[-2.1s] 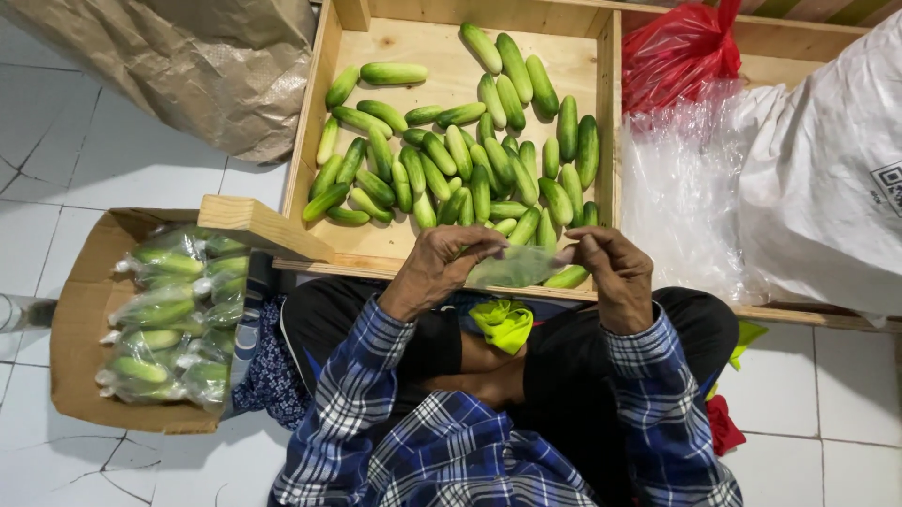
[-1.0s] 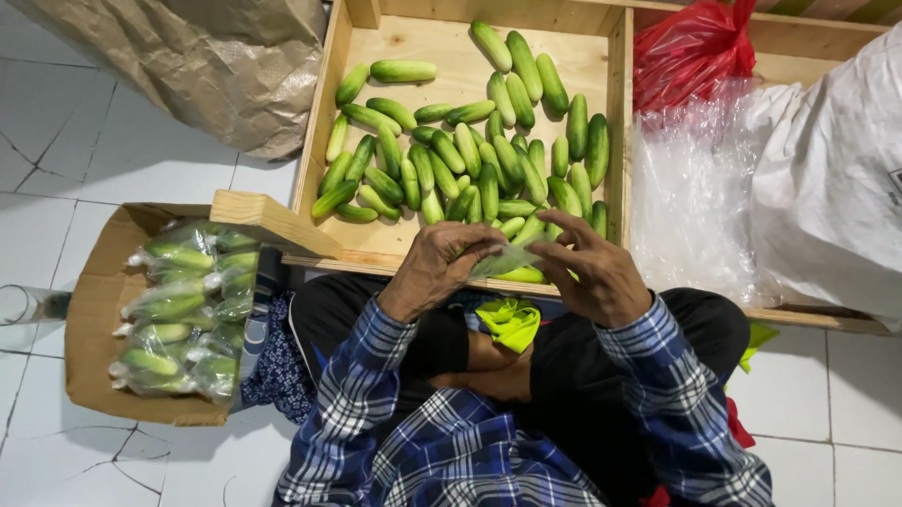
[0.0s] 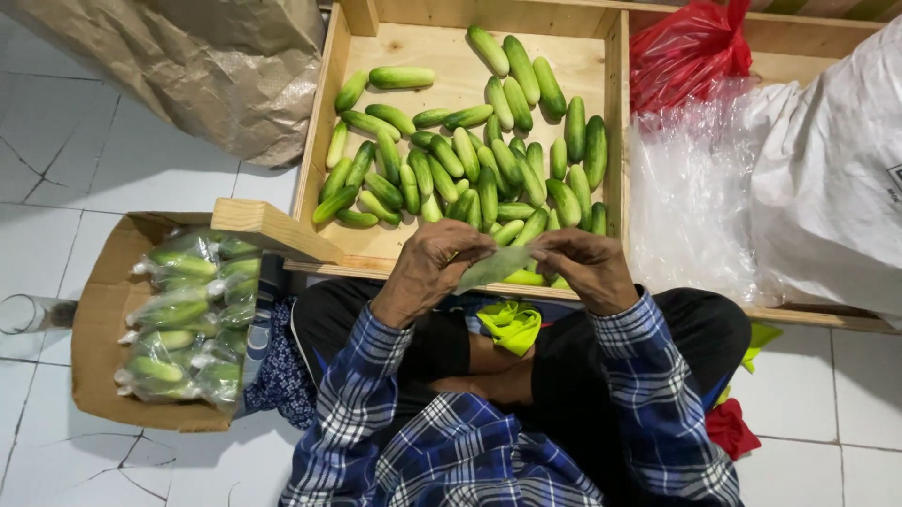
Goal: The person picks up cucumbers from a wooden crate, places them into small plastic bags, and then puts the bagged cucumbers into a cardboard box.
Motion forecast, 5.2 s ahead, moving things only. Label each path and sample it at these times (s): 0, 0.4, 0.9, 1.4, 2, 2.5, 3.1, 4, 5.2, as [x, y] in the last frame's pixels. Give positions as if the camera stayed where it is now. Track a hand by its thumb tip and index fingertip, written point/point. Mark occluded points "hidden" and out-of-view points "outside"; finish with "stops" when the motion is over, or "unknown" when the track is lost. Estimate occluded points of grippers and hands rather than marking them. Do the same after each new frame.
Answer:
small clear plastic bag of cucumbers: [498, 266] [509, 253] [507, 268] [504, 278] [515, 273] [503, 293] [493, 321] [491, 336] [492, 249]
left hand: [487, 247]/[499, 242] [503, 251]/[503, 232] [522, 247]/[531, 237] [522, 245]/[519, 244] [521, 259]/[518, 245] [530, 270]/[537, 244] [526, 294]/[534, 277] [509, 281]/[513, 275] [491, 233]/[495, 217]
right hand: [531, 254]/[533, 239] [533, 246]/[538, 237] [536, 244]/[540, 235] [529, 256]/[537, 246] [532, 262]/[538, 250] [524, 277]/[534, 244] [541, 295]/[532, 281] [531, 298]/[541, 247] [525, 233]/[529, 224]

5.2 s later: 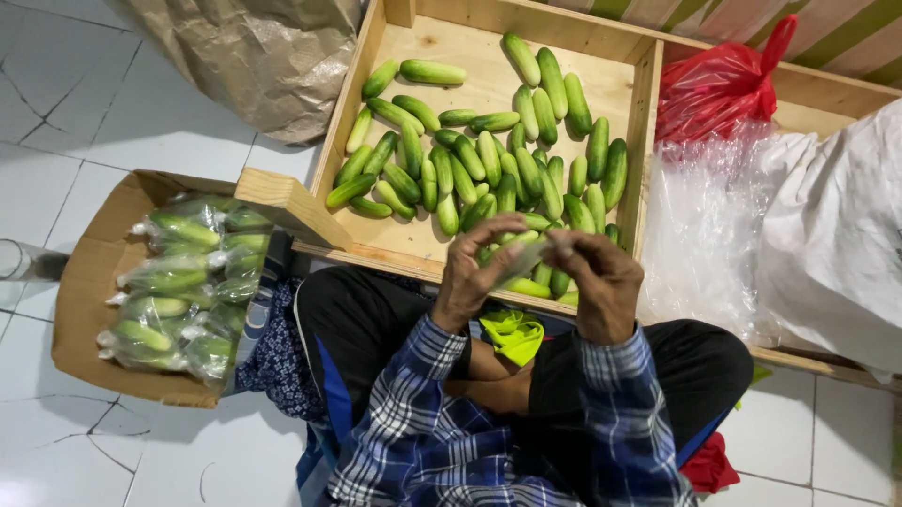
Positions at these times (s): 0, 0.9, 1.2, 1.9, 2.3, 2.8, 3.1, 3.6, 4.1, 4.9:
small clear plastic bag of cucumbers: [520, 259] [493, 267] [483, 270] [494, 321] [503, 361] [505, 361] [513, 381] [511, 382] [517, 358] [519, 325]
left hand: [523, 243]/[528, 228] [496, 302]/[510, 301] [494, 305]/[496, 304] [513, 327]/[507, 328] [502, 355]/[503, 340] [507, 354]/[518, 350] [509, 363]/[517, 361] [514, 365]/[517, 357] [501, 349]/[511, 343] [516, 313]/[515, 308]
right hand: [555, 247]/[561, 239] [520, 340]/[518, 335] [518, 337]/[517, 334] [517, 389]/[508, 345] [517, 358]/[510, 352] [521, 351]/[519, 345] [514, 363]/[516, 359] [510, 367]/[510, 364] [514, 355]/[513, 341] [531, 325]/[521, 319]

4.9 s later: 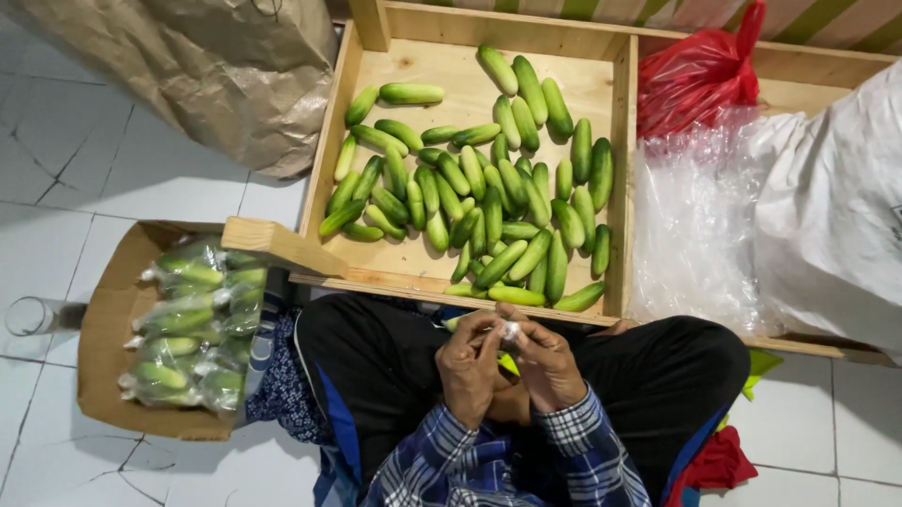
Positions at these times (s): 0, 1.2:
left hand: [500, 328]/[499, 323] [466, 333]/[475, 331]
right hand: [518, 338]/[508, 332] [499, 333]/[505, 310]

